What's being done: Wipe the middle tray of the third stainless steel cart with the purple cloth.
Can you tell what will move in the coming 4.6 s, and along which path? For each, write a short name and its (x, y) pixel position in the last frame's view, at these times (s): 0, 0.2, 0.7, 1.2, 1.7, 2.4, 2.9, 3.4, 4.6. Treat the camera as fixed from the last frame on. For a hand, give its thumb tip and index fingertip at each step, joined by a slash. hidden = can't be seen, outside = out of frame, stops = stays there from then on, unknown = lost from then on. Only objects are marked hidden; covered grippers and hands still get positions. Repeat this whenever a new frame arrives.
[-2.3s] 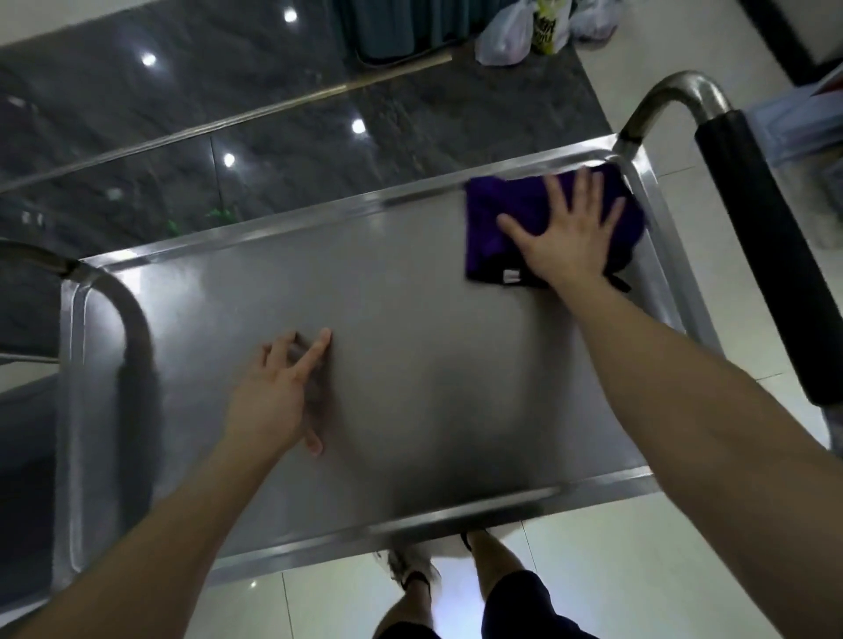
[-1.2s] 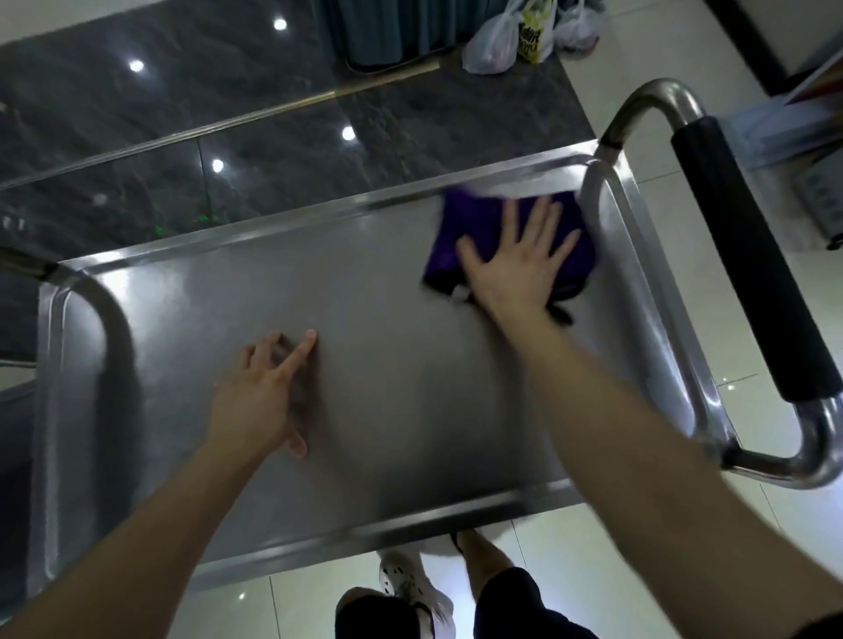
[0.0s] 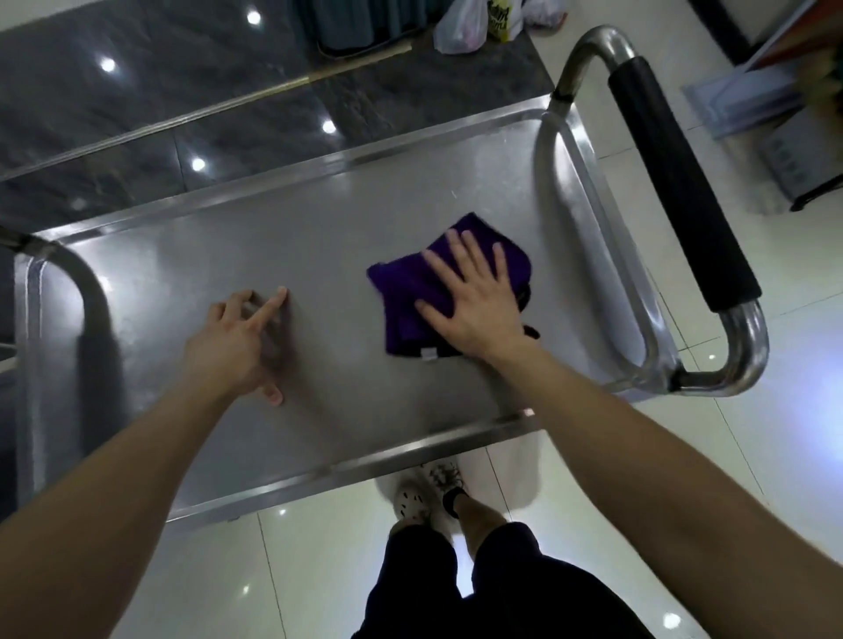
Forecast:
purple cloth: (452, 290) (559, 271) (421, 390) (565, 382) (580, 267) (481, 221) (439, 355) (314, 254) (333, 417)
left hand: (290, 412)/(286, 285) (290, 414)/(287, 289) (286, 409)/(272, 301) (385, 399)/(366, 312) (392, 376)/(377, 286) (397, 351)/(377, 261) (281, 421)/(247, 332) (265, 409)/(210, 342) outside
right hand: (419, 302)/(432, 249) (522, 270)/(560, 233) (395, 415)/(404, 358) (527, 380)/(567, 337) (543, 264)/(574, 225) (448, 237)/(462, 189) (396, 371)/(419, 314) (264, 268)/(296, 219) (262, 435)/(330, 363)

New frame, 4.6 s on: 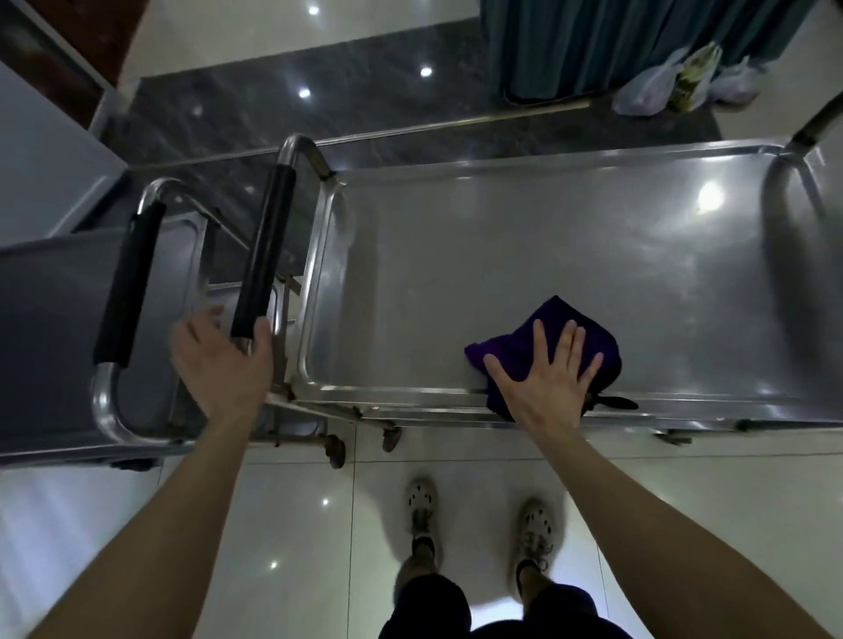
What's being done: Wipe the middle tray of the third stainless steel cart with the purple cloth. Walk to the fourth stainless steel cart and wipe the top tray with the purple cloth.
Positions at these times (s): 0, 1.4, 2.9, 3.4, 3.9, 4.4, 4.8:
purple cloth: (545, 361) (355, 369) (367, 517) (430, 442) (435, 399) (445, 412) (444, 376)
left hand: (263, 320)/(224, 316) (257, 307)/(233, 306) (349, 541)/(361, 505) (402, 442)/(394, 426) (344, 394)/(323, 390) (355, 397)/(356, 410) (357, 394)/(358, 410)
right hand: (490, 355)/(546, 320) (352, 415)/(397, 368) (386, 538)/(379, 522) (453, 429)/(454, 423) (414, 417)/(428, 384) (427, 427)/(435, 388) (420, 385)/(435, 347)

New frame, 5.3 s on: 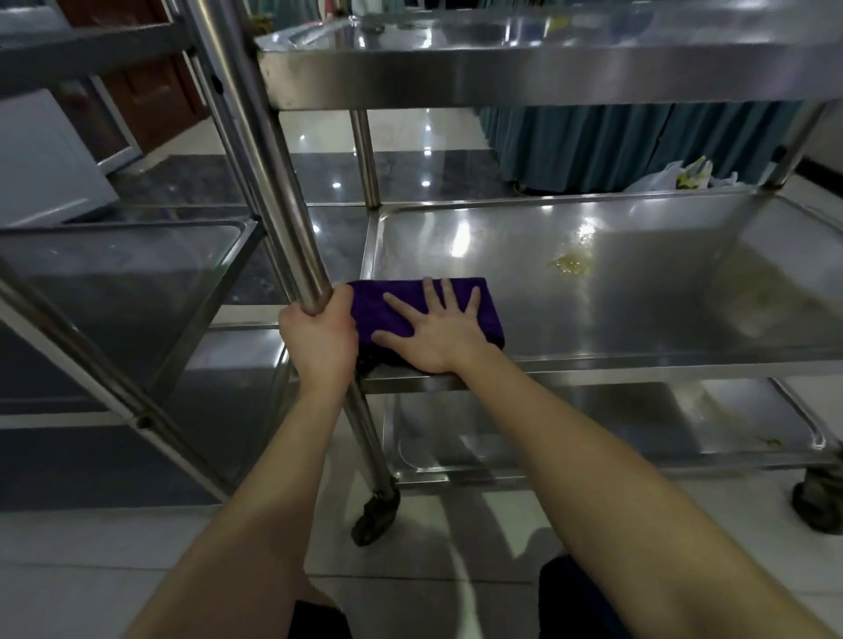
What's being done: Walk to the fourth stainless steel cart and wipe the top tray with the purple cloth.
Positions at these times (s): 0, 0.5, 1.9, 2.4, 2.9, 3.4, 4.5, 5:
purple cloth: (424, 323) (625, 308) (503, 273) (400, 333) (571, 330) (577, 332) (602, 299) (770, 307)
left hand: (347, 297)/(346, 322) (341, 297)/(333, 321) (332, 295)/(327, 323) (322, 295)/(320, 316) (313, 308)/(269, 312) (522, 298)/(515, 287) (525, 325)/(511, 313) (585, 295)/(550, 299)
right hand: (373, 332)/(390, 291) (587, 310)/(597, 280) (457, 274)/(487, 248) (347, 345)/(354, 308) (534, 330)/(550, 297) (549, 330)/(551, 295) (585, 311)/(575, 277) (736, 308)/(727, 277)

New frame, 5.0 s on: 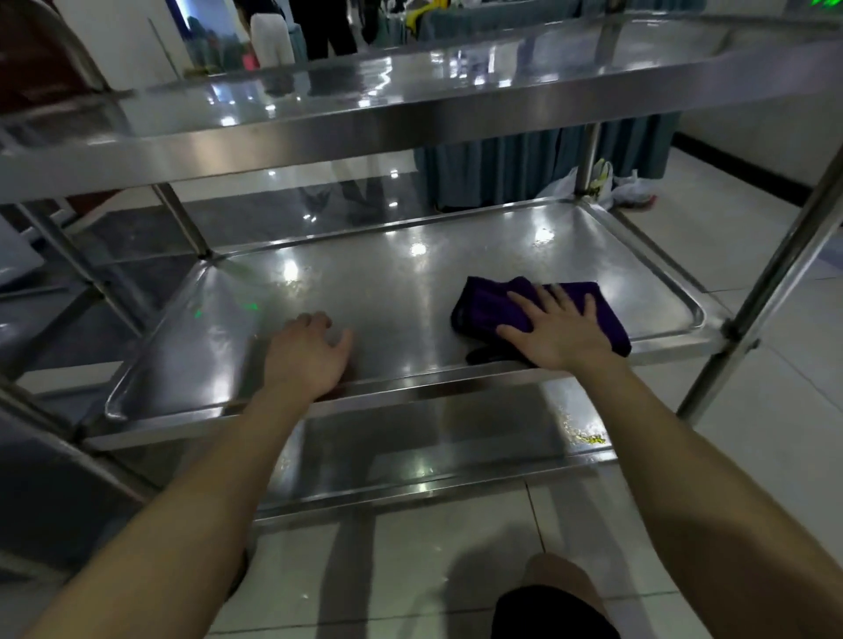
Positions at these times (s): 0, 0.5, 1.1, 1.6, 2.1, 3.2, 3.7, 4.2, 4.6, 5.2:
purple cloth: (540, 319) (601, 290) (545, 291) (594, 312) (467, 334) (362, 348) (291, 368) (259, 332) (184, 345) (296, 383)
left hand: (348, 329)/(330, 336) (396, 342)/(376, 340) (376, 346)/(368, 340) (370, 336)/(368, 338) (305, 341)/(292, 355) (278, 323)/(292, 331) (74, 391)/(35, 407) (54, 372)/(44, 409) (49, 367)/(48, 403) (64, 377)/(22, 394)
right hand: (499, 324)/(512, 292) (564, 290)/(585, 267) (521, 297)/(523, 268) (549, 315)/(570, 284) (444, 350)/(443, 311) (320, 367)/(332, 326) (239, 387)/(270, 342) (208, 346)/(248, 307) (121, 363)/(165, 324) (260, 414)/(278, 356)

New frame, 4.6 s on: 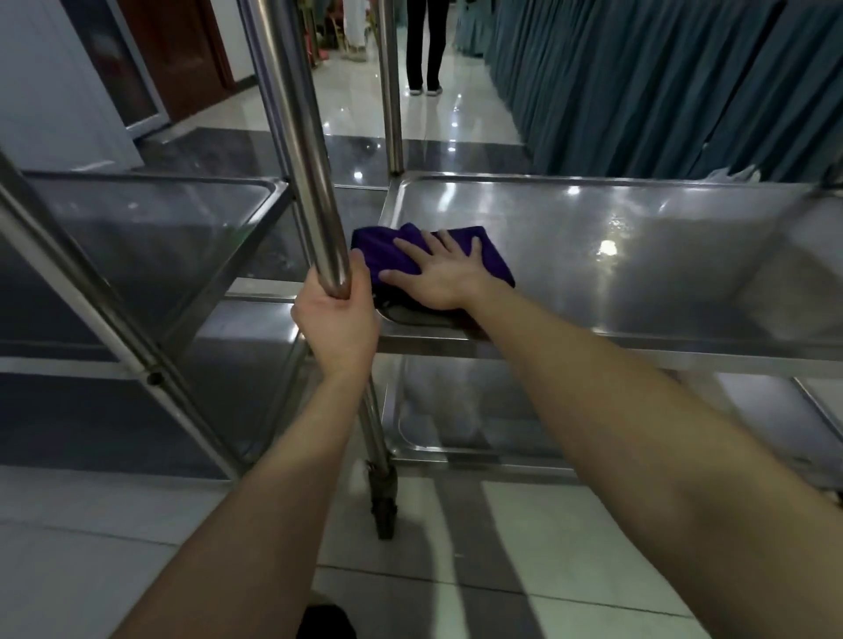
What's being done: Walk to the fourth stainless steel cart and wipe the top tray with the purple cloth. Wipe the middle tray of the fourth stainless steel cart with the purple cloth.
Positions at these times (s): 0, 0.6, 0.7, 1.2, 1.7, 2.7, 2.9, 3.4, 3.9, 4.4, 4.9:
purple cloth: (429, 266) (607, 332) (669, 339) (774, 342) (757, 341) hidden hidden hidden outside outside outside
left hand: (354, 256)/(353, 296) (357, 271)/(307, 281) (372, 295)/(321, 289) (639, 313)/(605, 307) (626, 319)/(605, 305) outside unknown
right hand: (381, 271)/(399, 240) (575, 358)/(568, 297) (632, 360)/(628, 299) (737, 364)/(732, 306) (714, 366)/(734, 317) unknown

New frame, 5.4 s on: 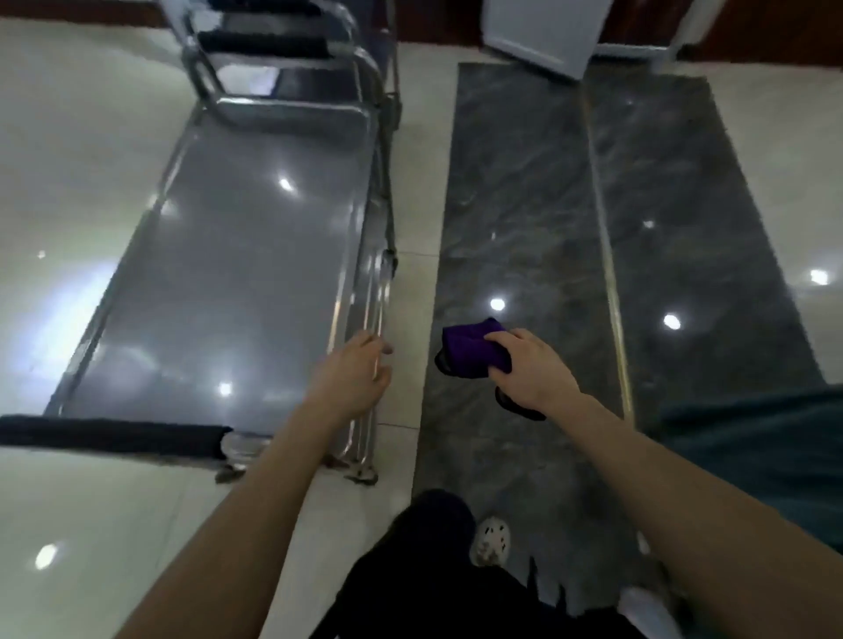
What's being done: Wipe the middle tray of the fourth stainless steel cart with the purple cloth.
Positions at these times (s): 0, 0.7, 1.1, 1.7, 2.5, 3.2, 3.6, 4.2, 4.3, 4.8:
purple cloth: (482, 354) (326, 339) (284, 334) (290, 331) (344, 378) (301, 377) (289, 413) (273, 414) (272, 416) (239, 381)
left hand: (390, 365)/(389, 352) (245, 419)/(243, 427) (175, 410)/(171, 415) (266, 347)/(233, 350) (317, 396)/(300, 403) (265, 439)/(268, 448) (262, 458)/(279, 471) (249, 459)/(265, 468) (251, 464)/(268, 472) (237, 476)/(253, 484)
right hand: (488, 370)/(488, 336) (338, 351)/(307, 334) (295, 346)/(264, 333) (292, 319)/(260, 282) (333, 353)/(319, 340) (303, 402)/(275, 382) (296, 439)/(273, 423) (279, 439)/(258, 423) (279, 443)/(255, 428) (241, 406)/(212, 389)

